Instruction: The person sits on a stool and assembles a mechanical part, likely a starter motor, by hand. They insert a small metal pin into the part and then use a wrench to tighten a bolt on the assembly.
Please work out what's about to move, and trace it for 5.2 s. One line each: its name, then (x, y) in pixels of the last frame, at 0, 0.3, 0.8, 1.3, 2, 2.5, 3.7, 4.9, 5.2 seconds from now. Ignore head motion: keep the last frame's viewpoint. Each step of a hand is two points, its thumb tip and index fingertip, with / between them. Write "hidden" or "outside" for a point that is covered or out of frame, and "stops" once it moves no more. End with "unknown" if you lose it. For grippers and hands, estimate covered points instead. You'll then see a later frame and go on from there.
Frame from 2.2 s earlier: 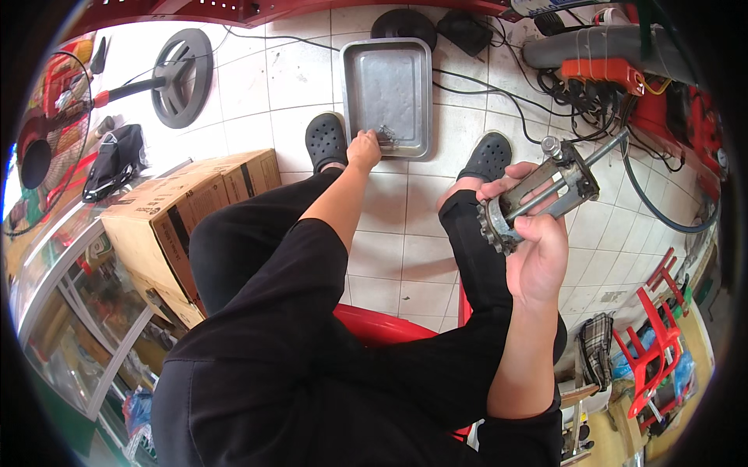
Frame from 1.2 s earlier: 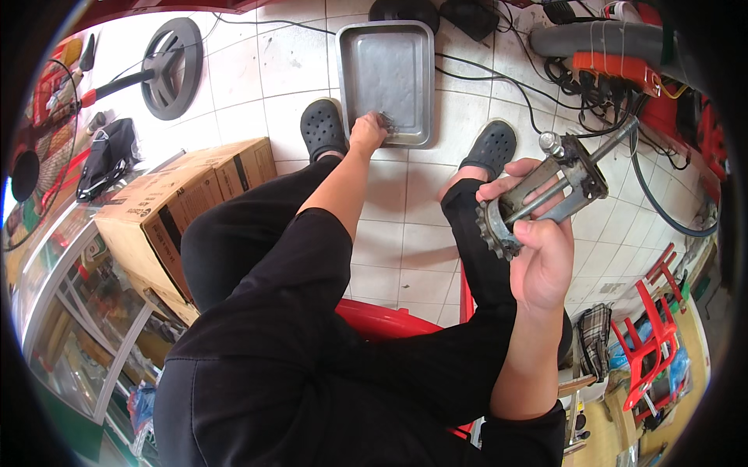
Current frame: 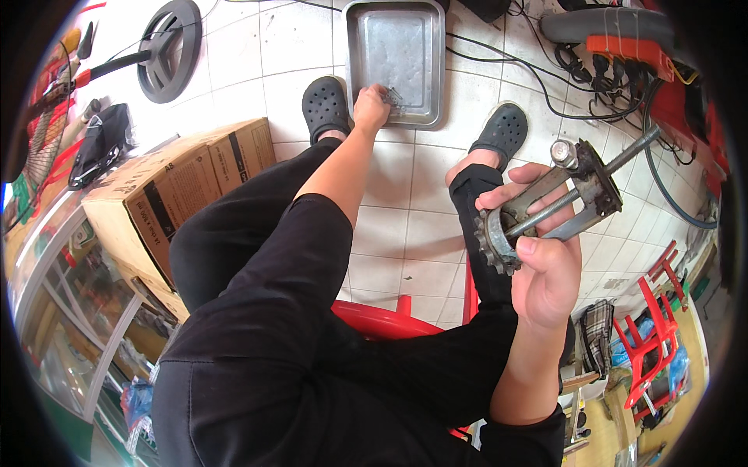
metal motor assembly with gear and shaft: (552, 203) (555, 200) (553, 201) (554, 201) (556, 208) (557, 207) (473, 406) (456, 319) (457, 300)
small metal pin: hidden hidden hidden hidden hidden hidden (342, 339) (418, 268) (417, 265)
left hand: (387, 105)/(382, 93) (389, 103)/(385, 95) (395, 102)/(396, 95) (396, 105)/(396, 99) (378, 67)/(391, 76) (392, 111)/(397, 106) (326, 333)/(367, 350) (395, 274)/(437, 249) (396, 271)/(439, 252)
right hand: (526, 246)/(519, 168) (531, 243)/(523, 166) (533, 237)/(519, 165) (533, 236)/(521, 165) (525, 250)/(522, 172) (530, 245)/(523, 170) (454, 414)/(465, 391) (407, 312)/(413, 302) (403, 304)/(431, 276)

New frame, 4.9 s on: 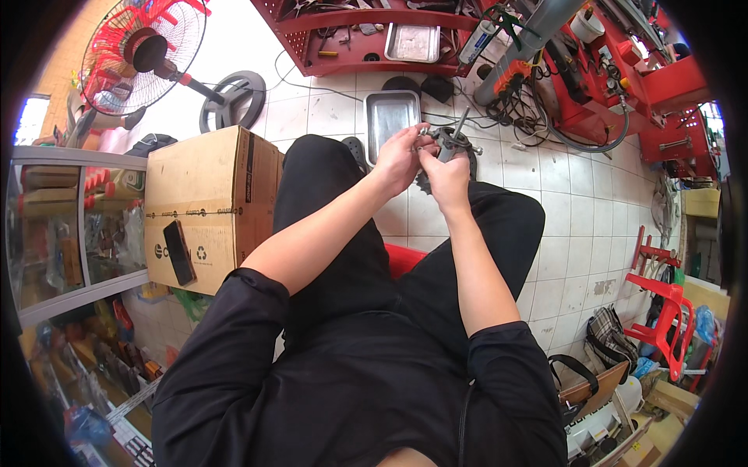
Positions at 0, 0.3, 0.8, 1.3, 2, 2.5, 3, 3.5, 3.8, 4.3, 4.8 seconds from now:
metal motor assembly with gear and shaft: (446, 147) (445, 148) (446, 146) (448, 148) (470, 149) (468, 149) (467, 150) (465, 163) (466, 160) (466, 156) (475, 152)
small metal pin: (423, 132) (423, 134) (423, 134) (430, 135) (441, 138) (441, 141) (442, 140) (435, 133) (436, 134) (440, 144) (440, 145)
left hand: (415, 128)/(428, 126) (414, 131)/(430, 130) (416, 134)/(428, 135) (398, 125)/(404, 134) (431, 136)/(410, 126) (432, 145)/(407, 127) (432, 146)/(406, 128) (425, 136)/(403, 126) (423, 133)/(402, 126) (428, 141)/(403, 129) (418, 126)/(409, 145)
right hand: (423, 149)/(424, 143) (421, 147)/(430, 147) (424, 147)/(433, 145) (421, 153)/(425, 148) (443, 145)/(449, 140) (441, 146)/(447, 141) (442, 147)/(451, 136) (447, 161)/(444, 133) (448, 161)/(446, 135) (443, 150)/(447, 138) (455, 143)/(463, 135)

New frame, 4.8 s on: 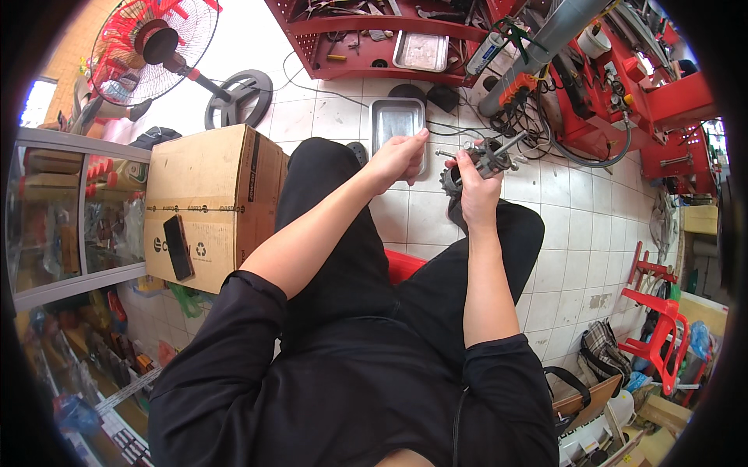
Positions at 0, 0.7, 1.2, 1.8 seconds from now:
metal motor assembly with gear and shaft: (479, 162) (475, 162) (464, 172) (459, 173)
left hand: (425, 134)/(415, 153) (438, 143)/(434, 169) (423, 131)/(418, 152) (421, 126)/(419, 145)
right hand: (460, 153)/(469, 145) (455, 153)/(464, 144) (450, 175)/(442, 150) (441, 177)/(442, 145)

